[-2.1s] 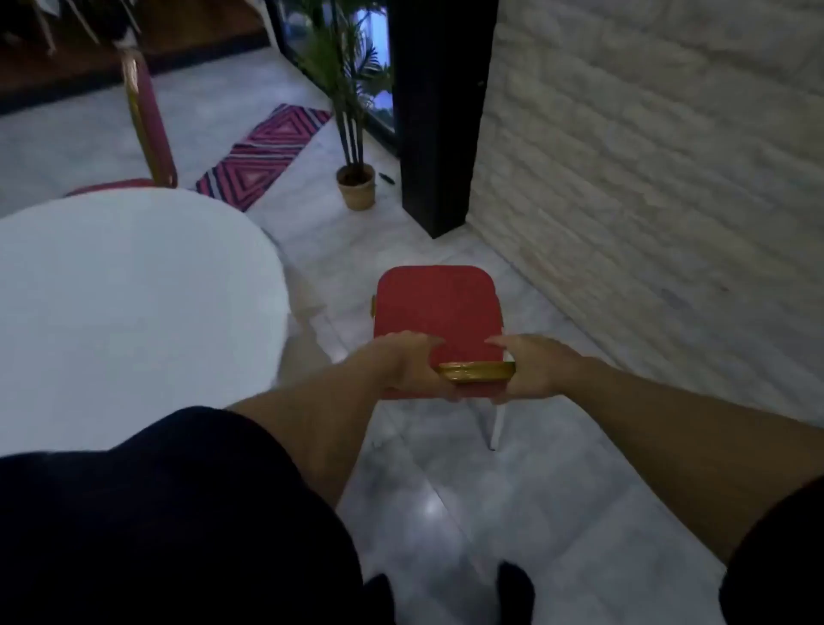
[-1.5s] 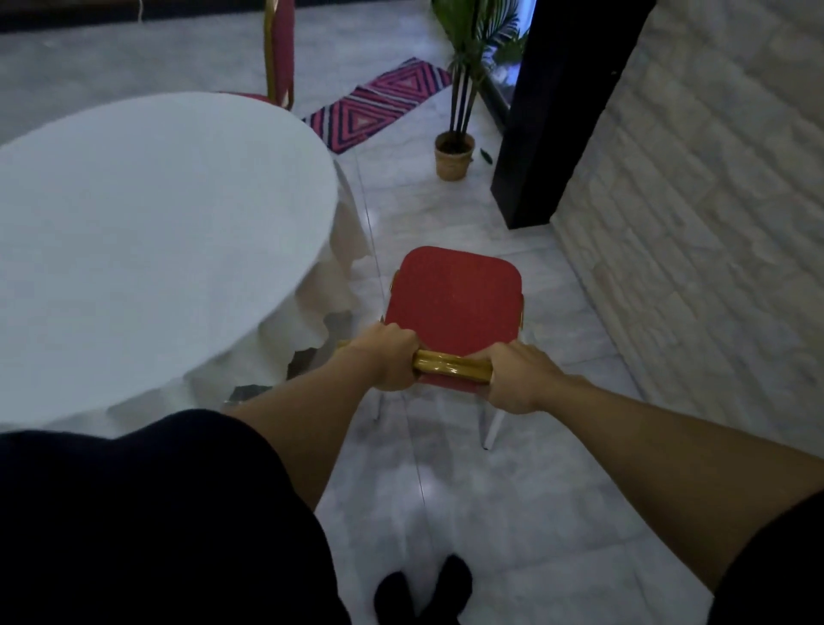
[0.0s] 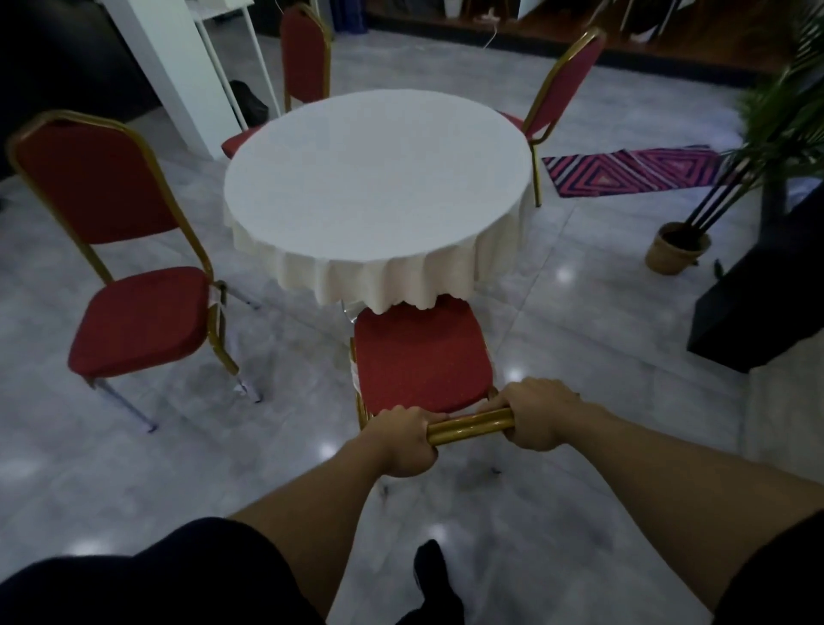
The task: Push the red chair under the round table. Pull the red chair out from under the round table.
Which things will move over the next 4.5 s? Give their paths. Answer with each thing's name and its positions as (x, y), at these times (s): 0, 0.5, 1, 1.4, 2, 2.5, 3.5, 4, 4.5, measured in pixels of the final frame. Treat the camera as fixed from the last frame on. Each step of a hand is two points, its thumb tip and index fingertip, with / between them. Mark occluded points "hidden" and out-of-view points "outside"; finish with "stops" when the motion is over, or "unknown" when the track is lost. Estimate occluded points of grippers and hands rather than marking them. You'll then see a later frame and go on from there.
red chair with gold frame: (425, 380) (414, 336) (410, 327) (519, 130) stops
left hand: (428, 448)/(462, 428) (404, 347)/(434, 334) (423, 333)/(423, 318) (464, 229)/(444, 218) (619, 106)/(588, 104) (650, 26)/(620, 36) outside outside (604, 26)/(567, 33)
right hand: (501, 417)/(466, 412) (468, 328)/(439, 325) (461, 328)/(432, 314) (494, 240)/(506, 234) (650, 105)/(652, 116) (684, 20)/(686, 42) outside outside (607, 32)/(584, 26)

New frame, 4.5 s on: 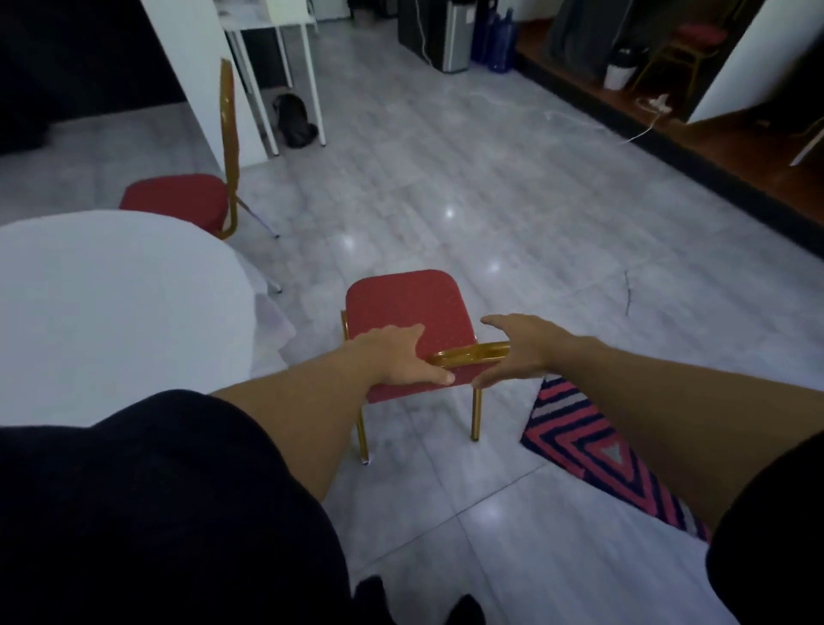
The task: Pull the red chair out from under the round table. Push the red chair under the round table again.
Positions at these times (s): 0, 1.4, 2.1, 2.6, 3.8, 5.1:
red chair with gold frame: (415, 341) (395, 324) (378, 322) (394, 346) (322, 379) (302, 332)
left hand: (457, 375)/(420, 321) (444, 338)/(441, 337) (454, 313)/(457, 309) (513, 297)/(496, 308) (398, 323)/(384, 323) (280, 67)/(246, 83)
right hand: (469, 385)/(482, 316) (493, 295)/(480, 305) (472, 261)/(463, 274) (490, 243)/(482, 262) (372, 258)/(366, 282) (290, 55)/(270, 65)

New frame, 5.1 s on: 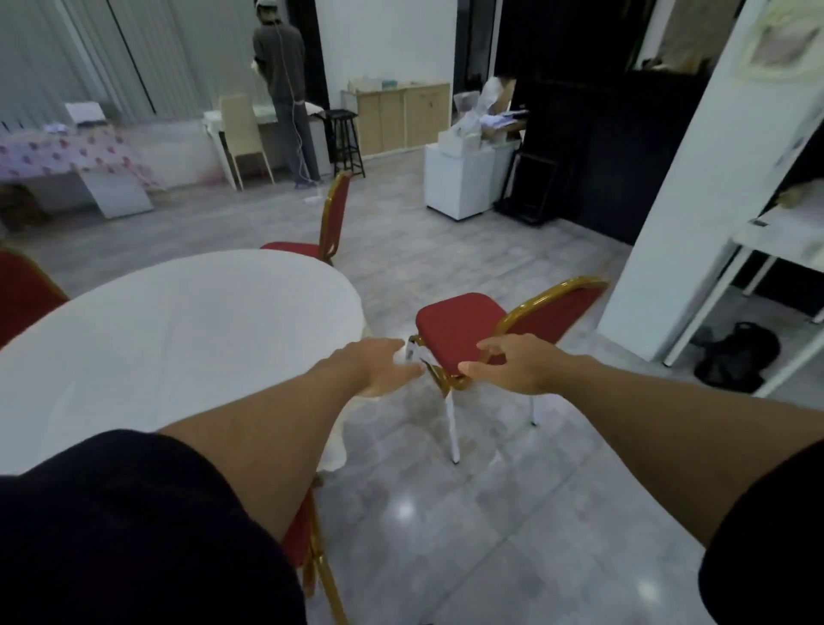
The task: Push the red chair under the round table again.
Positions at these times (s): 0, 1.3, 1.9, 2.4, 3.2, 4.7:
red chair with gold frame: (489, 335) (489, 335) (489, 335) (494, 338) (469, 335) (420, 343)
left hand: (429, 361)/(403, 339) (602, 265)/(554, 256) (570, 305)/(537, 300) (536, 313)/(536, 311) (546, 302)/(541, 302) (499, 278)/(486, 277)
right hand: (456, 362)/(479, 341) (616, 271)/(608, 241) (585, 292)/(562, 270) (579, 295)/(568, 302) (561, 272)/(546, 283) (483, 247)/(486, 261)

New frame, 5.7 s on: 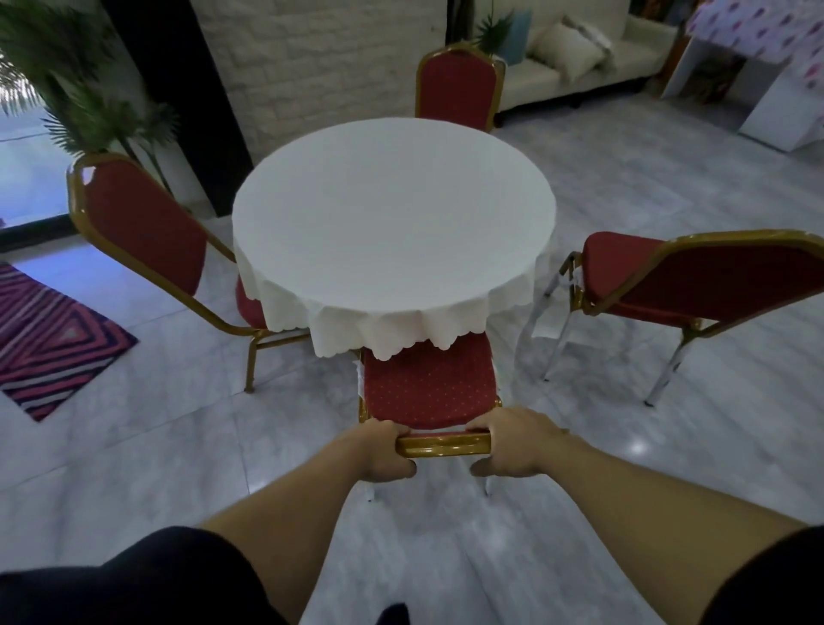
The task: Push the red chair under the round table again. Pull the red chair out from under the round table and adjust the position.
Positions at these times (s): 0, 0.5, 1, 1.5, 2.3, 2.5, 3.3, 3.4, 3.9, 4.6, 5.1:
red chair with gold frame: (430, 399) (465, 390) stops
red chair with gold frame: (669, 286) (669, 286) (669, 286) (669, 286) (669, 286) (658, 282) (645, 280) (644, 278) (617, 273) (604, 279) (591, 283)
left hand: (412, 468)/(410, 457) (589, 395)/(514, 367) (795, 323)/(720, 287) outside/(805, 226) (822, 248)/(764, 217) (787, 253)/(739, 226) (761, 243)/(755, 249) (771, 241)/(761, 248) (777, 232)/(765, 241) (788, 221)/(788, 226) (778, 198)/(759, 212)
right hand: (469, 467)/(467, 445) (595, 397)/(597, 361) outside outside outside outside/(813, 227) (816, 251)/(783, 252) (823, 245)/(784, 248) (802, 215)/(771, 221) (781, 193)/(768, 208) (747, 176)/(742, 193)

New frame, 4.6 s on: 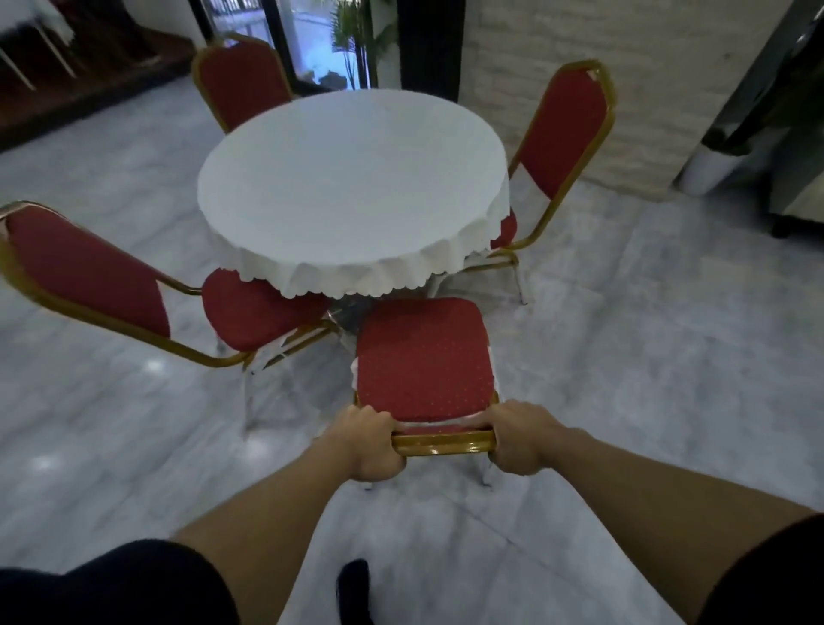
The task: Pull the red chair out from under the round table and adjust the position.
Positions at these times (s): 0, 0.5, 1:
red chair with gold frame: (425, 384) (418, 377) (417, 357)
left hand: (400, 450)/(393, 454) (457, 432)/(448, 430) (470, 360)/(462, 366)
right hand: (492, 443)/(445, 431) (530, 398)/(492, 404) (515, 330)/(488, 329)

